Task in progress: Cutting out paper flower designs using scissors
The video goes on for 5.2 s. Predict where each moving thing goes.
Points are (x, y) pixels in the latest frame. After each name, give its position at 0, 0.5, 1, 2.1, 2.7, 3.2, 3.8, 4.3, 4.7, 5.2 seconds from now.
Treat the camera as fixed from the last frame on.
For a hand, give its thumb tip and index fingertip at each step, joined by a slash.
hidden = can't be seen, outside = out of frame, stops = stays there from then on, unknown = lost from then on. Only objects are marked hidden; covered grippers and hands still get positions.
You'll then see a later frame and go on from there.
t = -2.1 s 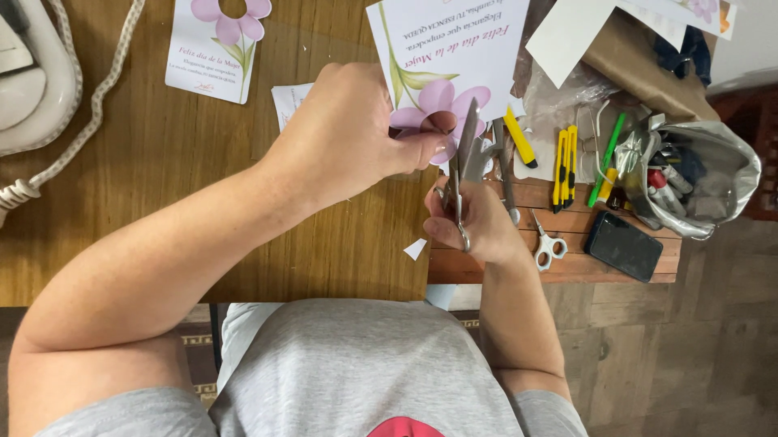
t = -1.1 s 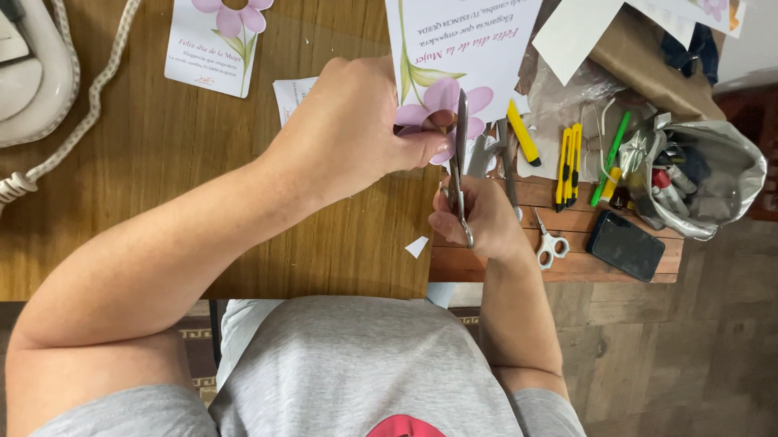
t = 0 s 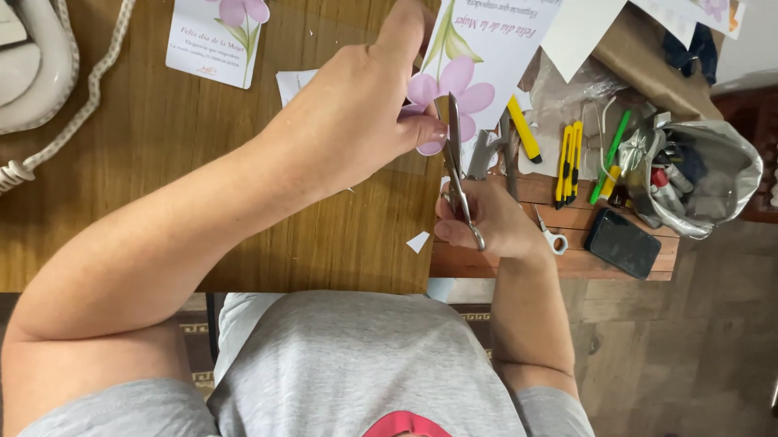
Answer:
white card with pink flower: (484, 39) (488, 45) (487, 44) (470, 18) (449, 45) (453, 74) (441, 47) stops
large metal scissors: (455, 172) (454, 169) (454, 168) (549, 164) (599, 196) (600, 163) (613, 142) (600, 190) (588, 215) (603, 211)
left hand: (432, 133)/(417, 52) (430, 142)/(421, 53) (423, 138)/(423, 38) (460, 111)/(441, 61) (473, 125)/(411, 145) (473, 136)/(471, 119) (480, 126)/(458, 151) (484, 126)/(462, 151) stops
right hand: (436, 229)/(456, 225) (436, 224)/(458, 224) (435, 222)/(458, 226) (474, 190)/(478, 179) (482, 149)/(480, 126) (472, 149)/(471, 140) (490, 141)/(485, 130) (487, 156)/(491, 135) (491, 155)/(491, 144) (486, 163)/(494, 146)

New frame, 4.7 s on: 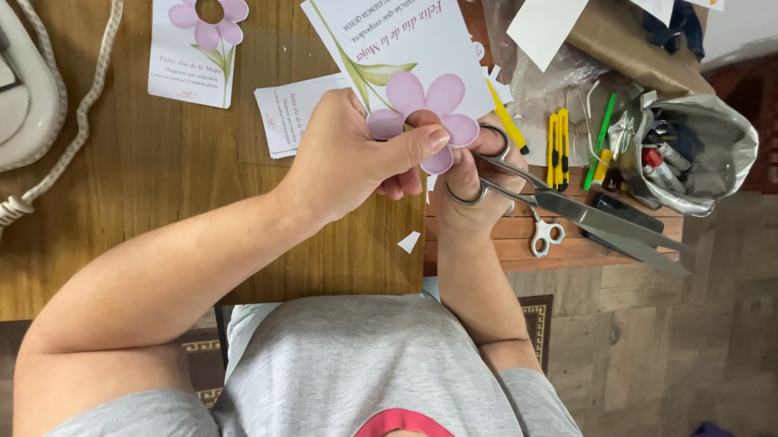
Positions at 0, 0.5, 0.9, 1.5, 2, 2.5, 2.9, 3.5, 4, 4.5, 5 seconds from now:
white card with pink flower: (399, 55) (398, 56) (391, 57) (402, 67) (402, 66) (392, 52) (392, 56) (415, 74) (391, 48) (405, 68) (409, 76)
large metal scissors: (559, 204) (573, 199) (542, 237) (471, 266) (491, 254) (568, 198) (568, 211) (586, 166) (479, 152) (399, 211) (394, 201)
left hand: (446, 131)/(434, 155) (447, 129)/(432, 156) (437, 126)/(408, 165) (425, 128)/(426, 123) (429, 125)/(429, 127) (436, 120)/(425, 146) (440, 122)/(424, 148) (449, 145)/(441, 156) (422, 97)/(370, 127) (401, 63)/(344, 64) (403, 69)/(358, 65)
right hand: (459, 153)/(460, 142) (455, 162)/(463, 144) (441, 151)/(446, 147) (426, 147)/(442, 149) (425, 142)/(441, 142) (475, 130)/(480, 134) (451, 137)/(457, 134) (467, 142)/(482, 151) (437, 218)/(447, 208) (392, 278)/(405, 274) (382, 270)/(394, 268)

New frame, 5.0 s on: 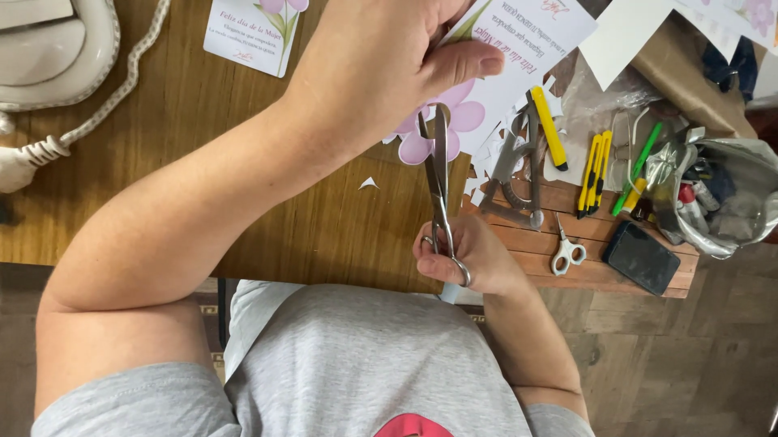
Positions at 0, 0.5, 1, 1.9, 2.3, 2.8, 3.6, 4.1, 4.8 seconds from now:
white card with pink flower: (501, 70) (505, 71) (508, 67) (511, 73) (511, 75) (513, 75) (522, 60) (528, 49) (534, 51)
large metal scissors: (439, 197) (439, 194) (440, 194) (442, 193) (443, 193) (443, 193) (456, 196) (453, 191) (453, 188)
left hand: (494, 62)/(450, 50) (496, 65)/(440, 62) (499, 57)/(428, 54) (502, 59)/(433, 58) (504, 68)/(456, 70) (501, 68)/(463, 74) (508, 41)/(436, 59) (505, 47)/(436, 56) (505, 49)/(439, 60)
right hand: (418, 266)/(426, 264) (414, 263)/(423, 262) (416, 264)/(422, 264) (418, 265)/(424, 265) (417, 264)/(422, 263) (416, 260)/(433, 262) (413, 258)/(412, 250) (406, 248)/(413, 244) (409, 244)/(412, 245)

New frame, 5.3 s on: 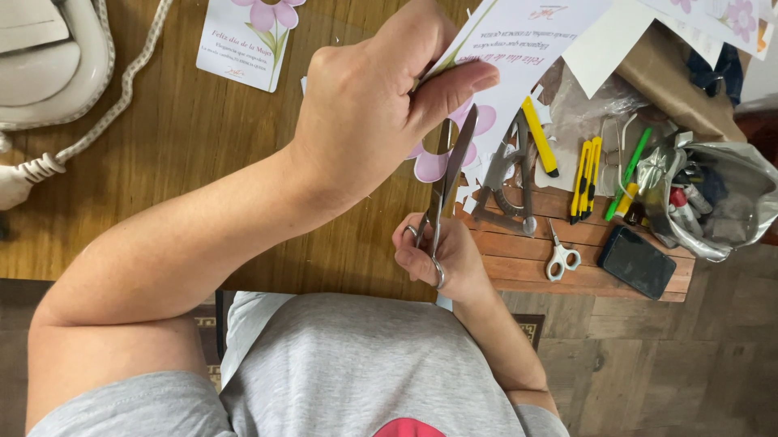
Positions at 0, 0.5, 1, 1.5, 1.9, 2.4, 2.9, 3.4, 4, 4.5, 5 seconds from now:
white card with pink flower: (508, 68) (482, 47) (494, 67) (457, 40) (461, 54) (398, 176) (366, 173) (370, 168) stops
large metal scissors: (441, 197) (477, 205) (588, 152) (622, 161) (619, 154) (596, 141) (460, 165) (457, 159) stops
left hand: (481, 64)/(423, 73) (470, 31)/(384, 51) (476, 65)/(431, 62) (488, 75)/(488, 67) (501, 97)/(489, 92) (463, 166)/(454, 151) (442, 144)/(426, 137) (442, 142)/(431, 135) (445, 140)/(435, 138) stops
right hand: (396, 253)/(404, 255) (423, 259)/(424, 256) (448, 156)/(443, 139) (498, 146)/(486, 147) (494, 139)/(500, 150) (458, 185)/(457, 170) (429, 229)/(434, 220) (423, 225)/(426, 217) (422, 222)/(445, 224) (424, 220)/(446, 222) (427, 222)/(457, 223)

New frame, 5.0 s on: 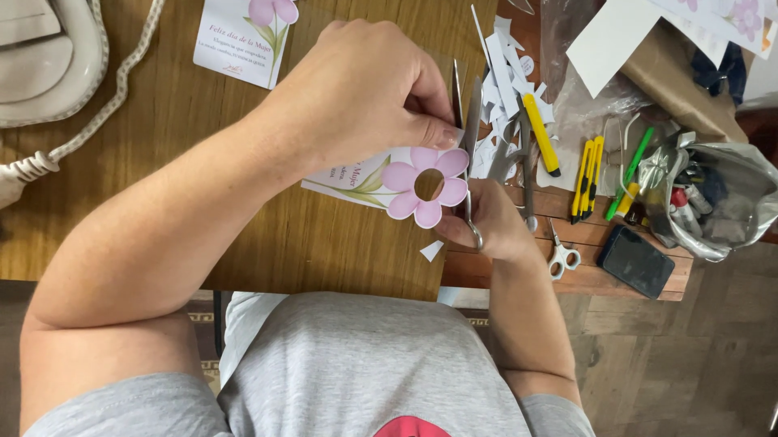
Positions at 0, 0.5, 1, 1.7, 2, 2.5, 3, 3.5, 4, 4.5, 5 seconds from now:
white card with pink flower: (377, 170) (373, 169) (375, 170) (369, 177) (365, 177) (383, 187) (443, 115) (435, 164) (434, 168) stops
large metal scissors: (467, 158) (467, 157) (467, 161) (456, 174) (455, 175) (551, 133) (594, 180) (525, 148) (492, 142) stops
left hand: (456, 141)/(441, 137) (452, 140)/(439, 138) (435, 162)/(414, 76) (426, 184)/(416, 68) (421, 186)/(411, 68) (433, 192)/(438, 100) (474, 87)/(466, 65) (488, 111)/(485, 98) (483, 116)/(483, 106) stops
right hand: (431, 224)/(461, 225) (433, 222)/(465, 222) (454, 222)/(475, 220) (462, 231)/(480, 229) (460, 230)/(485, 229) (444, 187)/(455, 173) (471, 173)/(479, 174) (447, 199)/(437, 174) (454, 212)/(433, 189) (450, 214)/(423, 179) (449, 218)/(420, 181)

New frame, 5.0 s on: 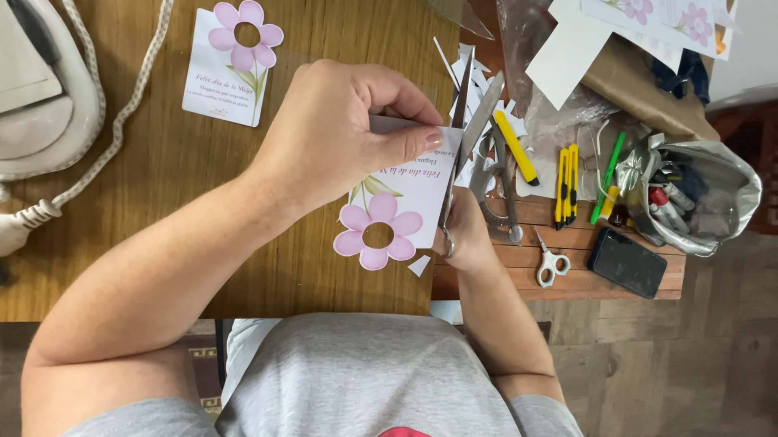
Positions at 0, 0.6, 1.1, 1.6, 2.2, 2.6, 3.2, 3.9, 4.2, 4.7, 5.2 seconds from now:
white card with pink flower: (397, 189) (391, 184) (381, 174) (376, 168) (357, 176) (366, 201) (440, 116) (362, 136) (369, 144) stops
large metal scissors: (458, 158) (460, 162) (458, 166) (458, 171) (451, 188) (537, 152) (621, 184) (452, 160) stops
left hand: (440, 138)/(437, 131) (435, 143)/(434, 127) (432, 150)/(386, 68) (426, 156)/(382, 58) (408, 163)/(372, 71) (424, 193)/(403, 117) (420, 285)/(459, 133) (395, 144)/(394, 169) (399, 155)/(412, 162) (401, 155)/(408, 153) (401, 156)/(411, 144)
right hand: (422, 232)/(398, 200) (418, 226)/(436, 235) (428, 231)/(438, 228) (432, 237)/(448, 236) (435, 233)/(458, 236) (428, 199)/(442, 188) (507, 160)/(503, 184) (394, 228)/(402, 227) (391, 219)/(402, 229) stops

